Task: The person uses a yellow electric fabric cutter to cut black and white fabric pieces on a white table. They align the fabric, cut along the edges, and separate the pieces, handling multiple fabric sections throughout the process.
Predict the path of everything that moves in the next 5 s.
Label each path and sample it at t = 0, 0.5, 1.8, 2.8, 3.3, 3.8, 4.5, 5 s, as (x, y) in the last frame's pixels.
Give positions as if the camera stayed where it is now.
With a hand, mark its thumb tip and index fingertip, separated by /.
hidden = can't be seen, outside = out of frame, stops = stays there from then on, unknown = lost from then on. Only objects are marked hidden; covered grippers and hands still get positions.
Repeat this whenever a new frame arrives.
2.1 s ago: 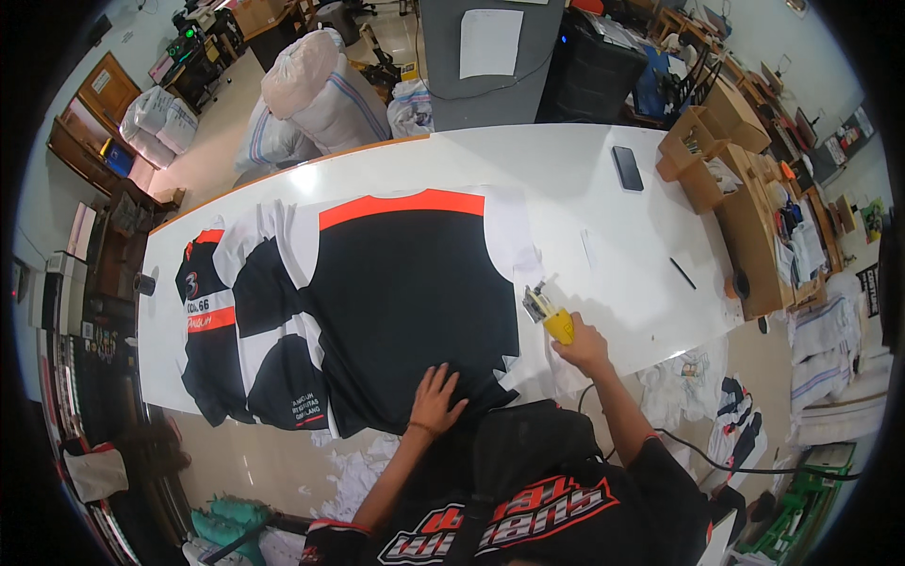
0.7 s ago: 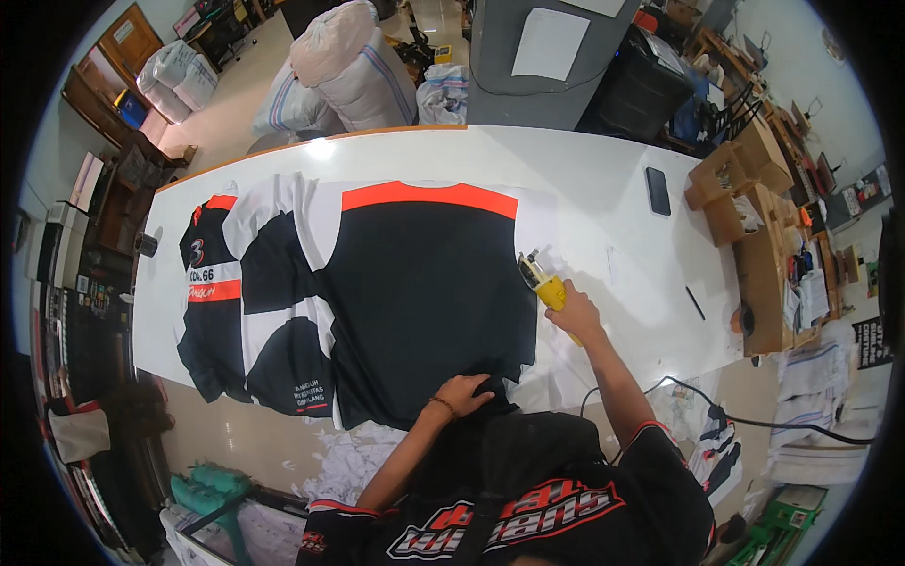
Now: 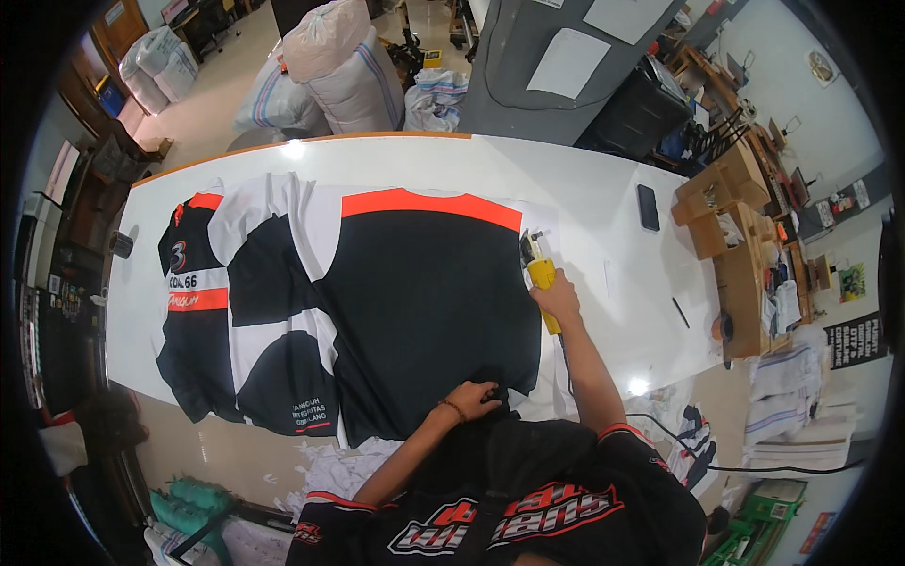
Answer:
yellow electric fabric cutter: (540, 270) (541, 246) (595, 364) (573, 322) (554, 300) (539, 281) (541, 275) (526, 272)
printed black, white and orange fabric sheet: (342, 304) (342, 302) (340, 321) (336, 325) (331, 316) stops
left hand: (499, 403)/(495, 385) (499, 404)/(498, 388) (488, 410)/(488, 397) (433, 410)/(429, 405) (411, 469)/(404, 477) (402, 470)/(406, 479) stops
right hand: (534, 291)/(555, 275) (531, 264)/(554, 254) (594, 384)/(609, 363) (578, 343)/(587, 315) (561, 322)/(569, 292) (547, 304)/(552, 272) (557, 293)/(552, 265) (539, 293)/(537, 262)

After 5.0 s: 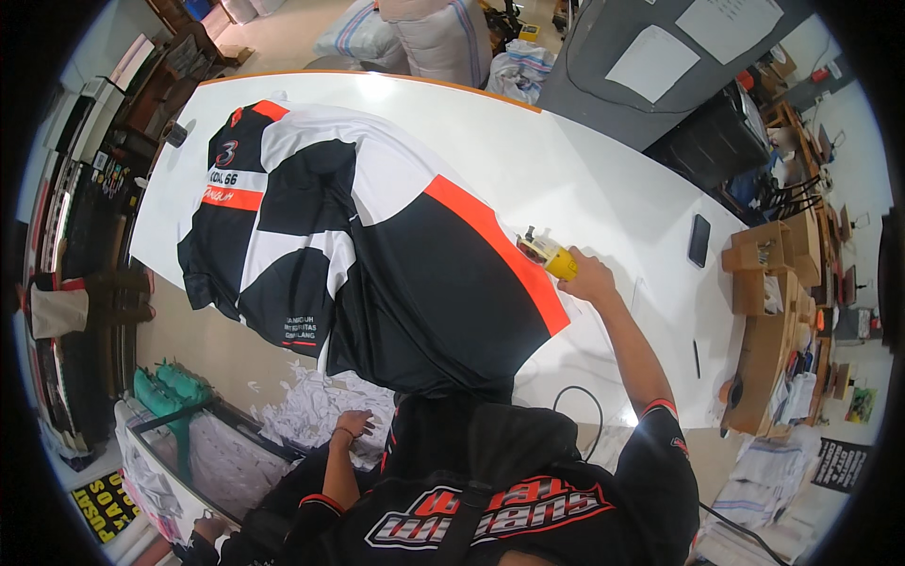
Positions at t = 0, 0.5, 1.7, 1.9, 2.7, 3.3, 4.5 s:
yellow electric fabric cutter: (556, 260) (532, 242) (524, 216) (522, 211) (471, 176) (504, 199) (690, 316)
left hand: (370, 413)/(373, 419) (369, 407)/(373, 413) (369, 407)/(373, 413) (369, 401)/(373, 406) (364, 396)/(368, 401) (339, 376)/(348, 373) (326, 361)/(327, 358)
right hand: (562, 285)/(571, 254) (538, 269)/(553, 238) (536, 244)/(546, 215) (534, 240)/(543, 211) (491, 204)/(500, 177) (511, 231)/(526, 213) (667, 320)/(681, 328)

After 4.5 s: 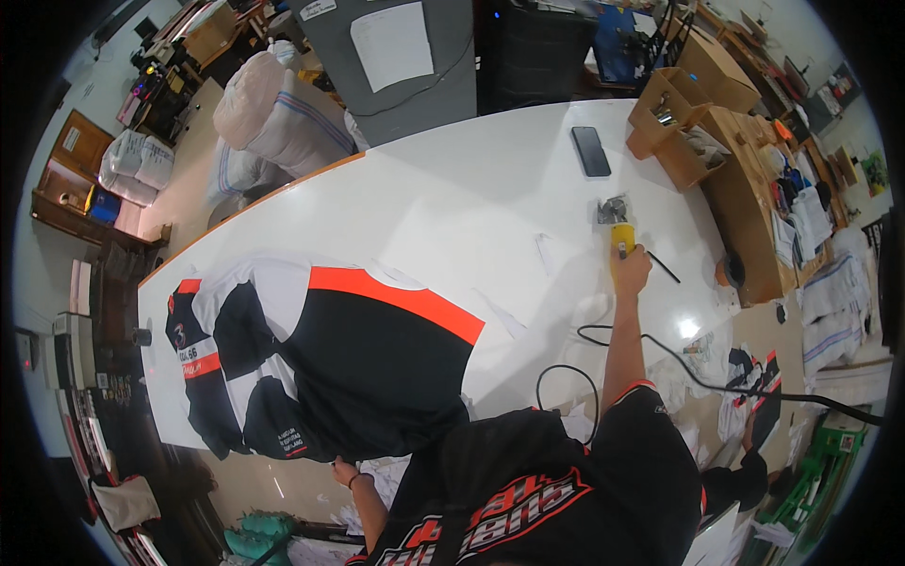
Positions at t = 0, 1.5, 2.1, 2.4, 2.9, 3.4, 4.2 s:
yellow electric fabric cutter: (621, 233) (617, 254) (617, 254) (617, 254) (617, 254) (617, 254) (635, 247)
printed black, white and orange fabric sheet: (300, 361) (253, 388) (280, 300) (249, 354) (274, 344) (338, 330) (317, 347)
left hand: (336, 451)/(338, 448) (230, 382)/(231, 363) (113, 322)/(115, 303) (129, 447)/(121, 419) (287, 427)/(295, 419) (324, 437)/(331, 447) outside
right hand: (610, 249)/(632, 246) (471, 438)/(446, 375) (496, 105)/(477, 93) (697, 167)/(645, 123) (574, 259)/(576, 257) (606, 264)/(613, 265) (643, 244)/(633, 244)

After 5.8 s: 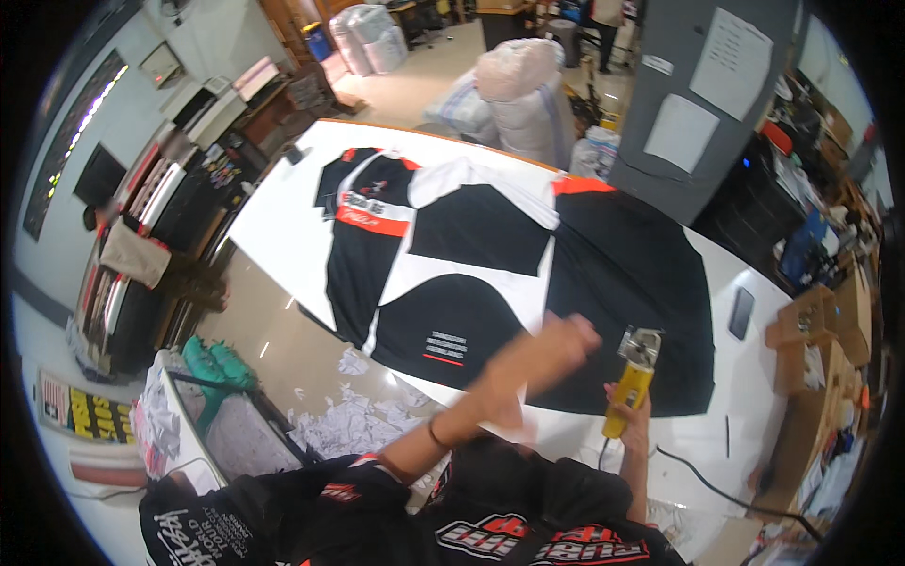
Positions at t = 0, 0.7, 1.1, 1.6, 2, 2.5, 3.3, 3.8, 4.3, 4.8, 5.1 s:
yellow electric fabric cutter: (632, 382) (629, 407) (629, 410) (585, 447) (530, 481) (535, 474) (533, 462) (537, 436) (544, 398) (548, 365) (549, 337)
printed black, white and orange fabric sheet: (502, 276) (511, 293) (507, 294) (492, 299) (493, 305) hidden hidden (489, 299) stops
left hand: (562, 412)/(588, 353) (451, 382)/(413, 345) (454, 398)/(411, 359) (459, 387)/(452, 343) (460, 380)/(457, 340) unknown
right hand: (615, 405)/(630, 378) (610, 429)/(631, 412) (612, 430)/(634, 415) (568, 466)/(596, 452) (522, 497)/(551, 487) (526, 484)/(558, 475) (527, 474)/(556, 468) (531, 452)/(558, 447) (539, 417)/(568, 412) (545, 384)/(573, 377) (547, 359)/(573, 352)

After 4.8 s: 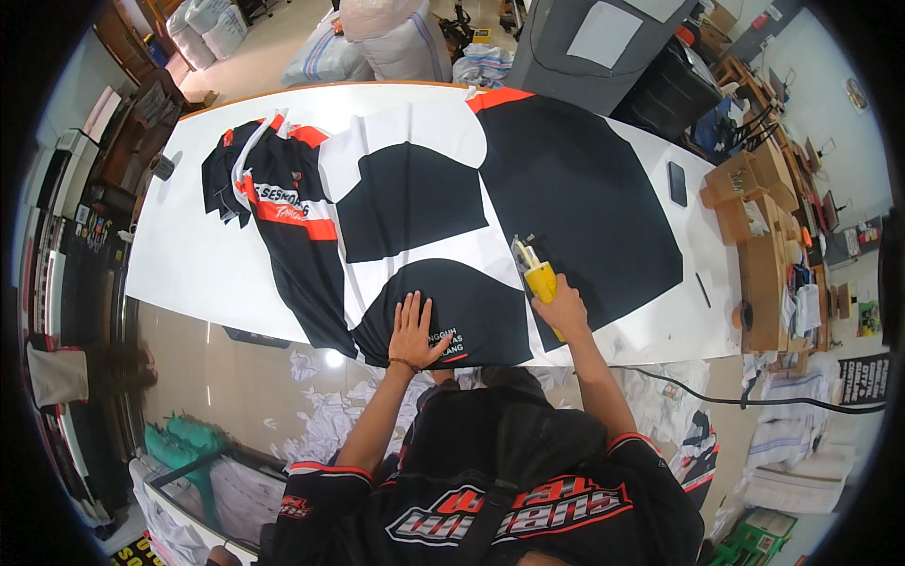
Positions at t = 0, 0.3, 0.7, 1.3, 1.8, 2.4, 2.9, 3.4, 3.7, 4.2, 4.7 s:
yellow electric fabric cutter: (540, 280) (531, 253) (519, 222) (505, 187) (505, 181) (580, 256) (636, 291) (575, 315) (550, 321) (524, 301) (525, 278)
printed black, white and orange fabric sheet: (445, 233) (444, 230) (442, 228) (439, 221) (440, 220) (445, 199) (454, 221) (444, 223) (431, 228) stops
left hand: (448, 336)/(427, 299) (449, 337)/(428, 301) (450, 338)/(429, 303) (450, 339)/(430, 306) (431, 323)/(429, 312) (414, 247)/(372, 214) (428, 267)/(405, 248) (425, 255)/(391, 226) (427, 262)/(396, 233) (472, 298)/(468, 289) (474, 298)/(469, 288)
right hand: (537, 300)/(558, 283) (529, 275)/(549, 260) (518, 242)/(539, 226) (504, 205)/(523, 190) (504, 201)/(516, 192) (574, 269)/(582, 261) (627, 305)/(634, 297) (566, 335)/(579, 322) (541, 341)/(561, 327) (515, 322)/(540, 315) (515, 300)/(542, 293)

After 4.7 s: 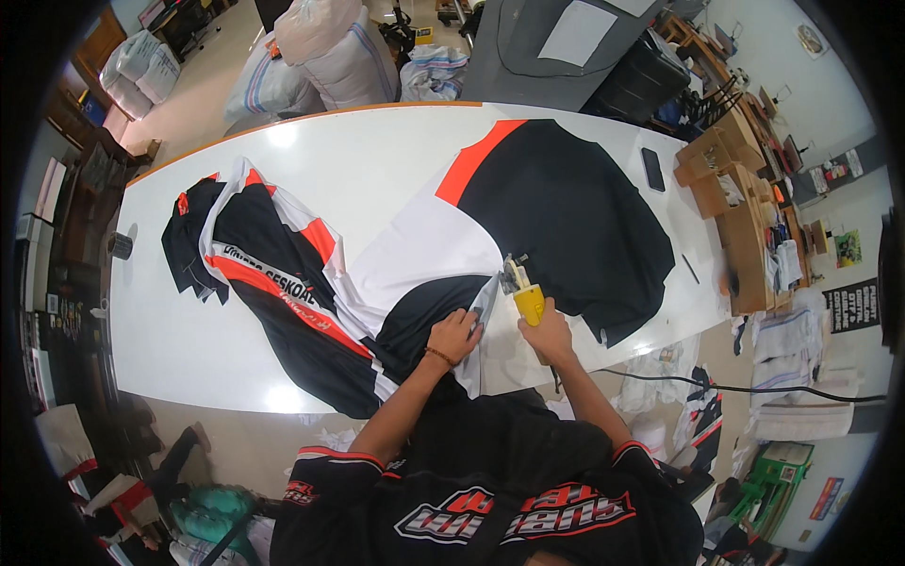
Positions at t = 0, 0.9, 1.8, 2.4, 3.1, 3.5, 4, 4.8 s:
yellow electric fabric cutter: (527, 299) (527, 266) (493, 213) (464, 196) (605, 259) (661, 278) (654, 287) (609, 280)
printed black, white and orange fabric sheet: (424, 269) (429, 268) (414, 269) (392, 276) (317, 283) (323, 301) (323, 301) (321, 277)
black fabric panel with orange stripe: hidden hidden hidden (570, 201) (570, 201) (570, 217) (538, 226) (178, 293)
left hand: (481, 328)/(474, 318) (478, 327)/(472, 319) (476, 332)/(469, 323) (479, 331)/(471, 322) (408, 295)/(402, 292) (560, 287)/(553, 258) (456, 215)/(456, 217) (363, 304)/(338, 295)
right hand: (523, 322)/(546, 309) (531, 290)/(546, 268) (509, 233)/(510, 205) (476, 215)/(479, 187) (600, 275)/(602, 269) (658, 286)/(656, 287) (649, 290)/(649, 293) (605, 279)/(601, 286)

